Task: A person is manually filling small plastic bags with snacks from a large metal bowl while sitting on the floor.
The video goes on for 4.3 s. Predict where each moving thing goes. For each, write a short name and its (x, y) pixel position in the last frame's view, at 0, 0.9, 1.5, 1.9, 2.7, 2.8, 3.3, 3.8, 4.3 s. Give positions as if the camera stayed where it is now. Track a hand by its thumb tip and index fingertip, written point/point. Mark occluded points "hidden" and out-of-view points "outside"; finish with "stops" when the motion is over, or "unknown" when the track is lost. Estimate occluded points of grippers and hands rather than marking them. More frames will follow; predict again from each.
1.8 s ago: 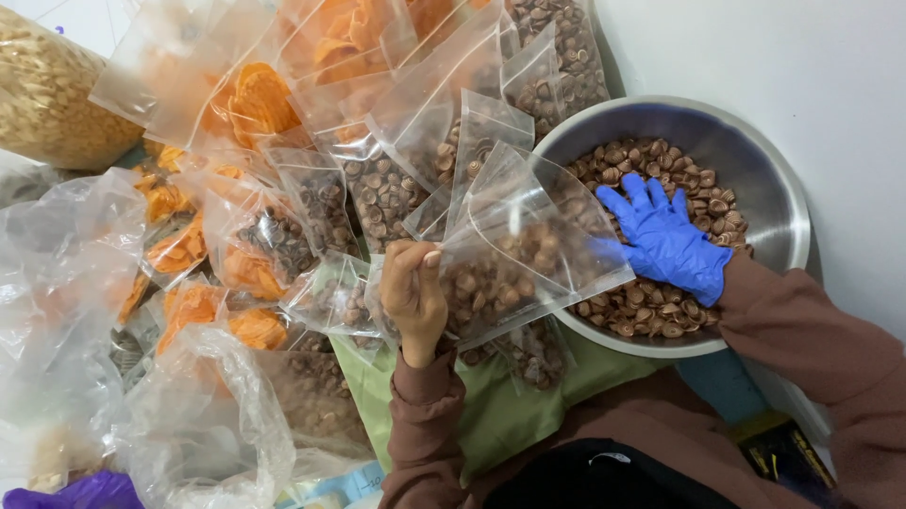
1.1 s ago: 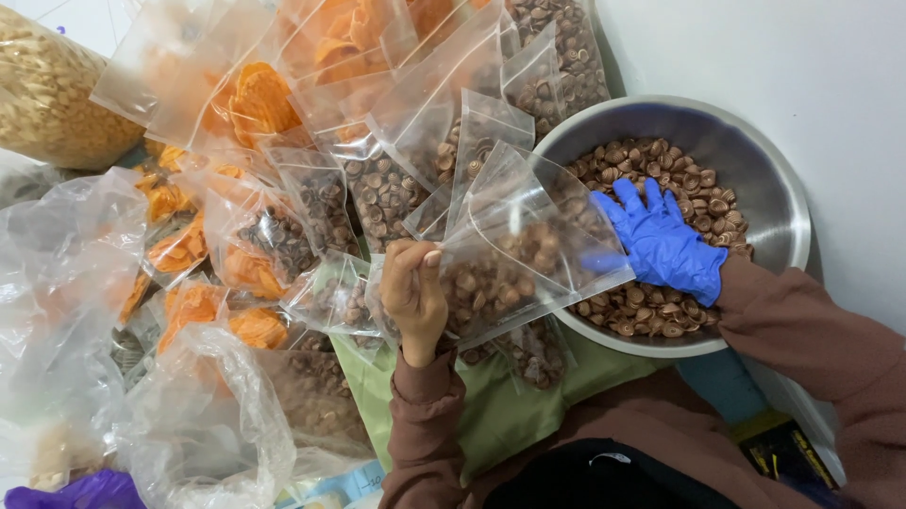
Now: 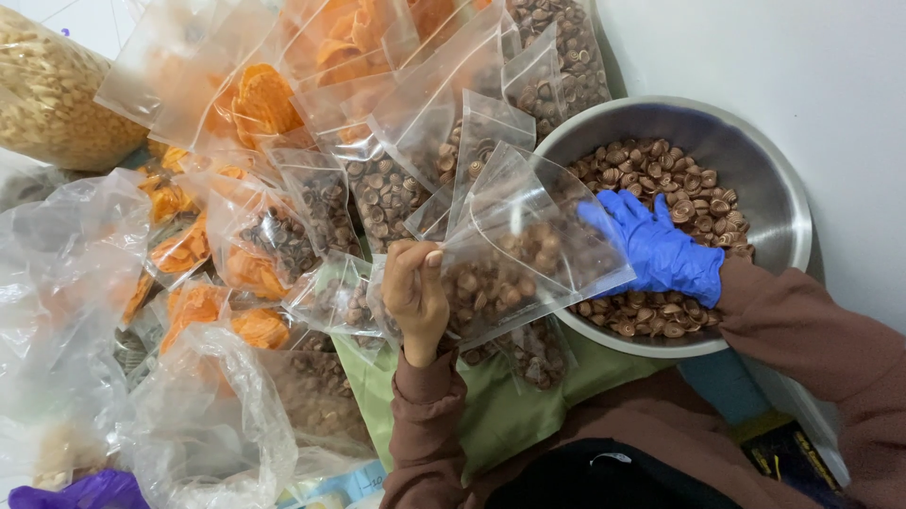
right hand: (592, 292)/(585, 203) (587, 300)/(575, 208) (583, 251)/(577, 200) (584, 231)/(578, 207) (600, 295)/(580, 213) (597, 276)/(581, 218) (592, 275)/(583, 217) (596, 254)/(590, 210) (602, 254)/(585, 205)

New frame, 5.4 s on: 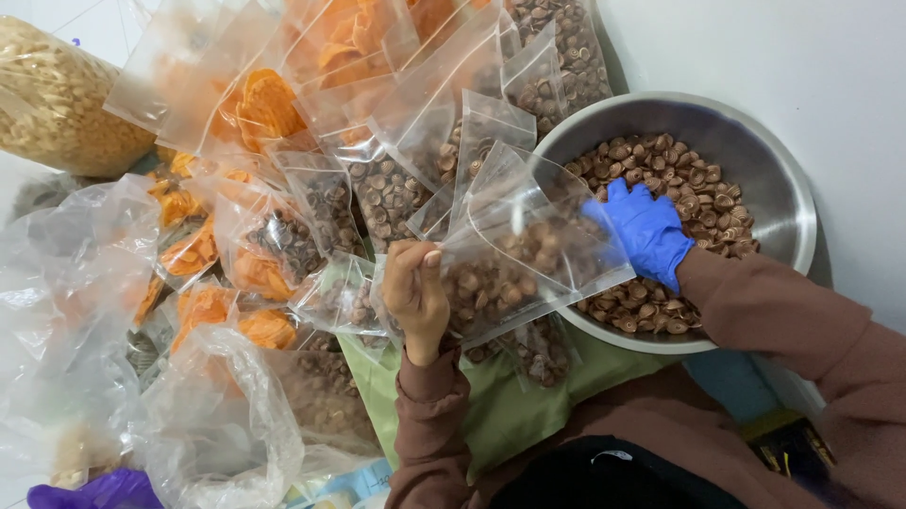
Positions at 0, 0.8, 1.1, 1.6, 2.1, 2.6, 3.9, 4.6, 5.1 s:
handful of brown spiral snacks: hidden hidden hidden (635, 193) (632, 180) (657, 160) (620, 162) (642, 160) (636, 164)
left hand: (431, 250)/(439, 248) (432, 250)/(442, 248) (433, 250)/(440, 249) (431, 250)/(439, 249) (429, 250)/(439, 248) (436, 257)/(442, 251) (442, 247)/(452, 248) stops
right hand: (613, 226)/(599, 208) (603, 229)/(605, 205) (607, 230)/(608, 208) (604, 216)/(609, 196) (598, 184)/(609, 172) (671, 134)/(653, 122) (631, 123)/(601, 116) (655, 119)/(626, 112) (648, 118)/(623, 117)

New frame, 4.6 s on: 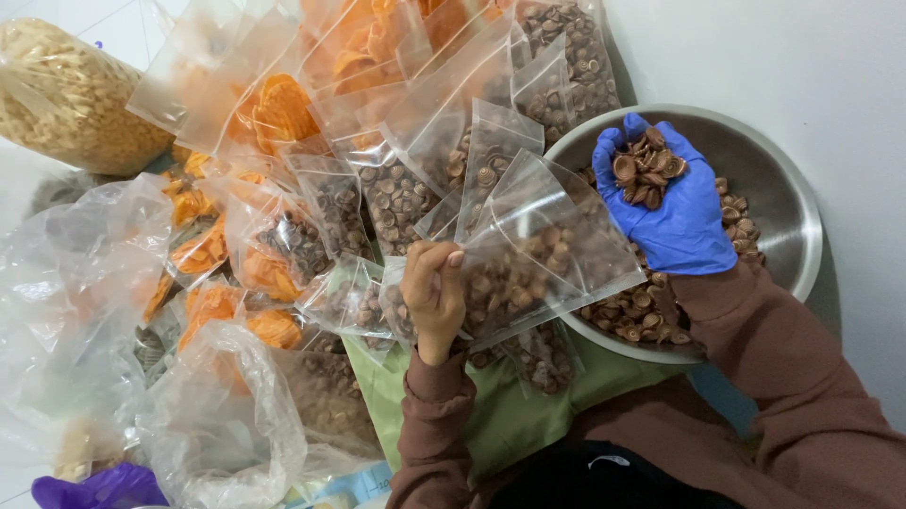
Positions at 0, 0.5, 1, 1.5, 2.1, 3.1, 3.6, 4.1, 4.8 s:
handful of brown spiral snacks: (646, 168) (640, 171) (631, 177) (625, 181) (620, 184) (598, 214) hidden hidden hidden
right hand: (659, 128)/(631, 120) (652, 127)/(627, 125) (647, 128)/(624, 133) (638, 129)/(611, 135) (627, 129)/(596, 132) (606, 155)/(591, 146) (614, 156)/(583, 140) (640, 152)/(585, 131) (597, 200)/(596, 145)

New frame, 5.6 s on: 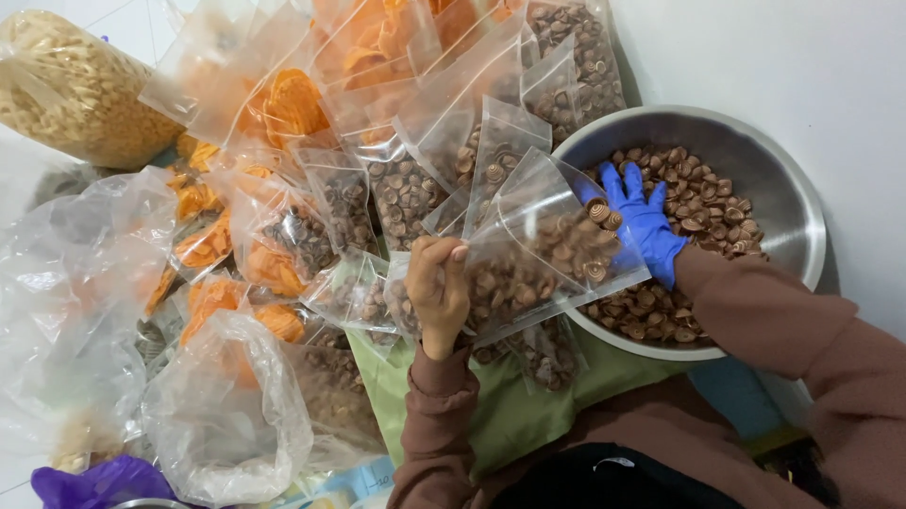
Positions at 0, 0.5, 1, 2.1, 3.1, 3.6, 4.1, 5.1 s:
handful of brown spiral snacks: hidden hidden hidden hidden hidden (622, 180) (633, 167) (640, 164)
right hand: (609, 228)/(587, 188) (609, 212)/(597, 172) (602, 206)/(588, 181) (617, 195)/(594, 174) (603, 210)/(595, 192) (601, 204)/(598, 178) (629, 137)/(611, 132) (664, 119)/(628, 121)

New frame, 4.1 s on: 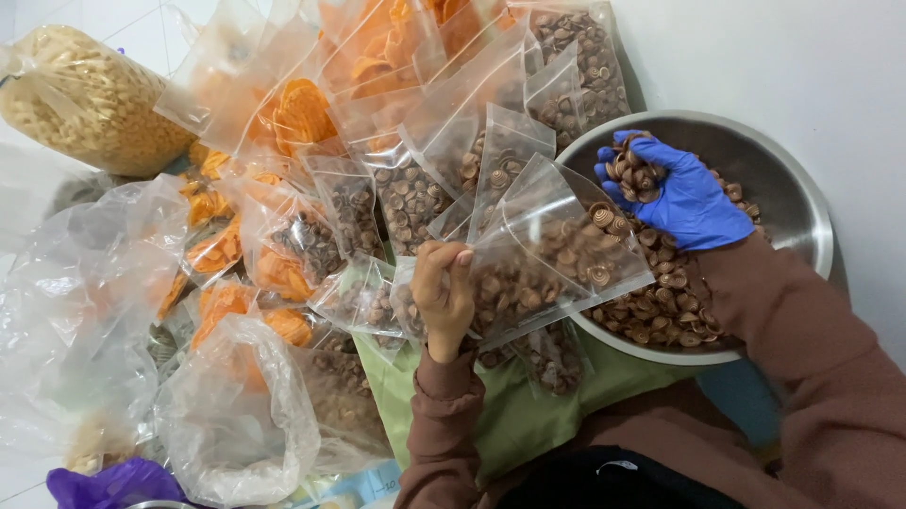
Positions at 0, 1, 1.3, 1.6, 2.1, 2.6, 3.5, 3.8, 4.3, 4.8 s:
handful of brown spiral snacks: (636, 170) (642, 167) (649, 166) (638, 173) (631, 186) (630, 187) (629, 190) (628, 190) (626, 191) (619, 206)
right hand: (631, 141)/(613, 136) (665, 122)/(629, 125) (667, 125)/(635, 124) (660, 119)/(626, 127) (651, 118)/(616, 134) (648, 124)/(614, 137) (640, 130)/(609, 138) (638, 129)/(605, 137) (634, 138)/(603, 142) (633, 131)/(591, 137)

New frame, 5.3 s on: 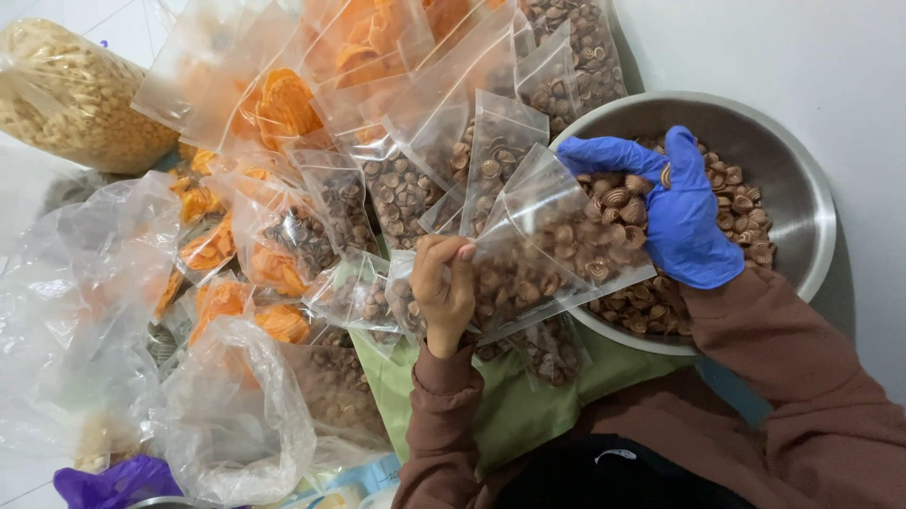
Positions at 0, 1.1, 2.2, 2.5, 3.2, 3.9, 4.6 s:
clear zip bag partly filled with brown snacks: (542, 253) (523, 250) (471, 255) (510, 254) (502, 247) stops
handful of brown spiral snacks: (613, 206) (578, 220) hidden hidden hidden hidden hidden
left hand: (467, 242)/(472, 241) (437, 253)/(445, 251) (355, 289)/(376, 289) (409, 264)/(419, 264) stops
right hand: (665, 140)/(577, 135) (587, 162)/(577, 130) (563, 203)/(556, 160) (571, 237)/(562, 184) (619, 227)/(632, 150) (612, 215)/(649, 128) (617, 220)/(642, 147)

